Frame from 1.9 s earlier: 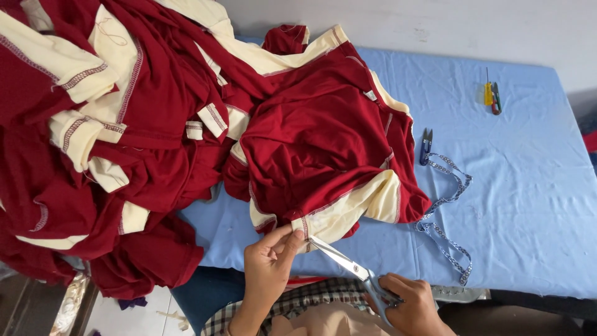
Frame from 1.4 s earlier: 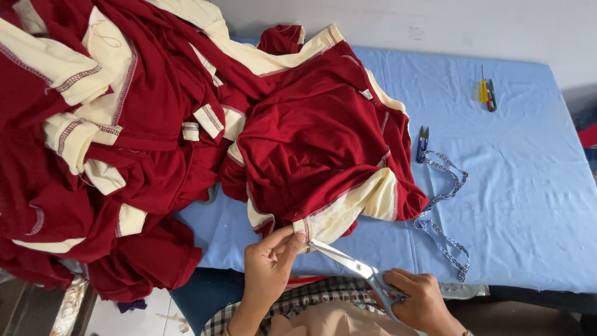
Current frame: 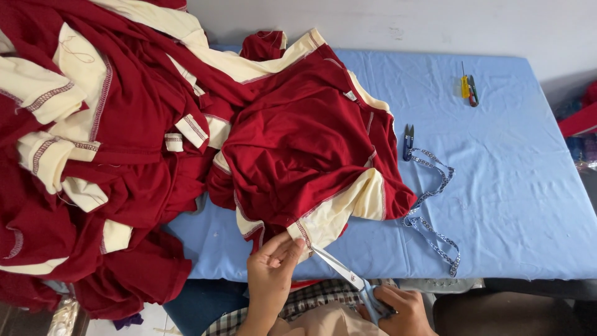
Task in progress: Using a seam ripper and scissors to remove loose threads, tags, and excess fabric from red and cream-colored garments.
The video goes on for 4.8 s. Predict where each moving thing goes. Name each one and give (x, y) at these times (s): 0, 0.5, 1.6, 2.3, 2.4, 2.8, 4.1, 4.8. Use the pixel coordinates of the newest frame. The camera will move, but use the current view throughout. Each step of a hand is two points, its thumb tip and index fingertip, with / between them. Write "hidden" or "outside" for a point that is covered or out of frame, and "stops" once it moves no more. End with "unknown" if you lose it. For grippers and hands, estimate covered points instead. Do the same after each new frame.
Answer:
left hand: (301, 243)/(303, 230) (307, 246)/(308, 235) (306, 249)/(305, 236) (305, 248)/(301, 234) (305, 248)/(300, 234) (306, 248)/(305, 233) (308, 249)/(308, 262) (313, 254)/(314, 262)

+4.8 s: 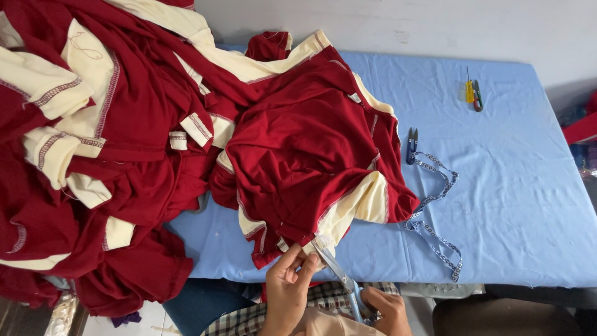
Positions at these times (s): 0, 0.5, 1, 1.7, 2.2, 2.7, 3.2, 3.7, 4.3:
large scissors with blue handles: (345, 280) (346, 279) (343, 281) (370, 257) (351, 241) (383, 261) (355, 251) (352, 276) (351, 277)
left hand: (316, 256)/(317, 264) (315, 255)/(309, 273) (313, 257)/(310, 271) (315, 263)/(303, 231) (314, 270)/(298, 234) (319, 260)/(307, 221) (303, 243)/(313, 243) (312, 247)/(320, 224) (311, 243)/(320, 220)
right hand: (348, 305)/(372, 311) (344, 305)/(367, 310) (337, 311)/(366, 311) (341, 292)/(351, 279) (337, 264)/(344, 257) (361, 303)/(375, 293) (335, 287)/(349, 285) (344, 306)/(366, 304) (342, 304)/(370, 309)

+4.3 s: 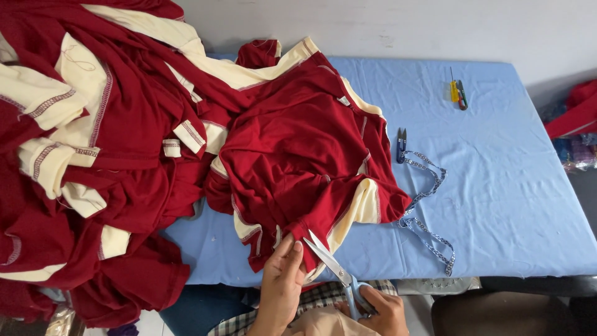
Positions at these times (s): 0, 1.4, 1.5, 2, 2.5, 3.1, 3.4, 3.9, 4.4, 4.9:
left hand: (299, 242)/(309, 220) (310, 248)/(314, 246) (311, 251)/(313, 254) (313, 255)/(315, 259) (312, 254)/(311, 267) (313, 258)/(315, 265) (311, 258)/(312, 268) (313, 260)/(315, 264) (312, 262)/(310, 267) (312, 262)/(310, 267)
right hand: (335, 303)/(363, 306) (334, 308)/(360, 308) (332, 309)/(360, 308) (330, 309)/(362, 307) (335, 302)/(363, 311) (331, 309)/(363, 308) (337, 304)/(365, 310) (332, 315)/(362, 313) (330, 315)/(358, 312) (334, 311)/(357, 309)

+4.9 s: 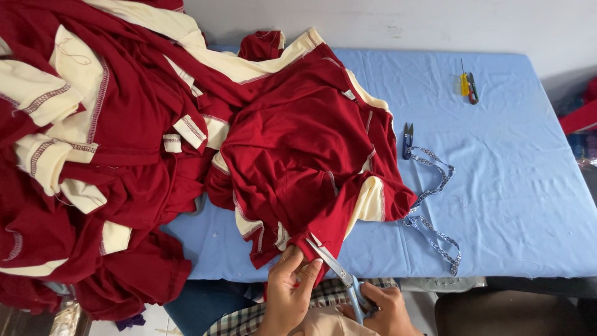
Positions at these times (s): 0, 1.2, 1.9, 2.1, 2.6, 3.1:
left hand: (317, 260)/(315, 265) (317, 261)/(322, 251) (314, 259)/(312, 272) (316, 261)/(313, 272) (315, 261)/(316, 268) (313, 258)/(318, 261)
right hand: (338, 308)/(362, 307) (338, 314)/(366, 311) (340, 317)/(366, 313) (339, 316)/(368, 312) (339, 310)/(366, 309) (339, 318)/(372, 315)

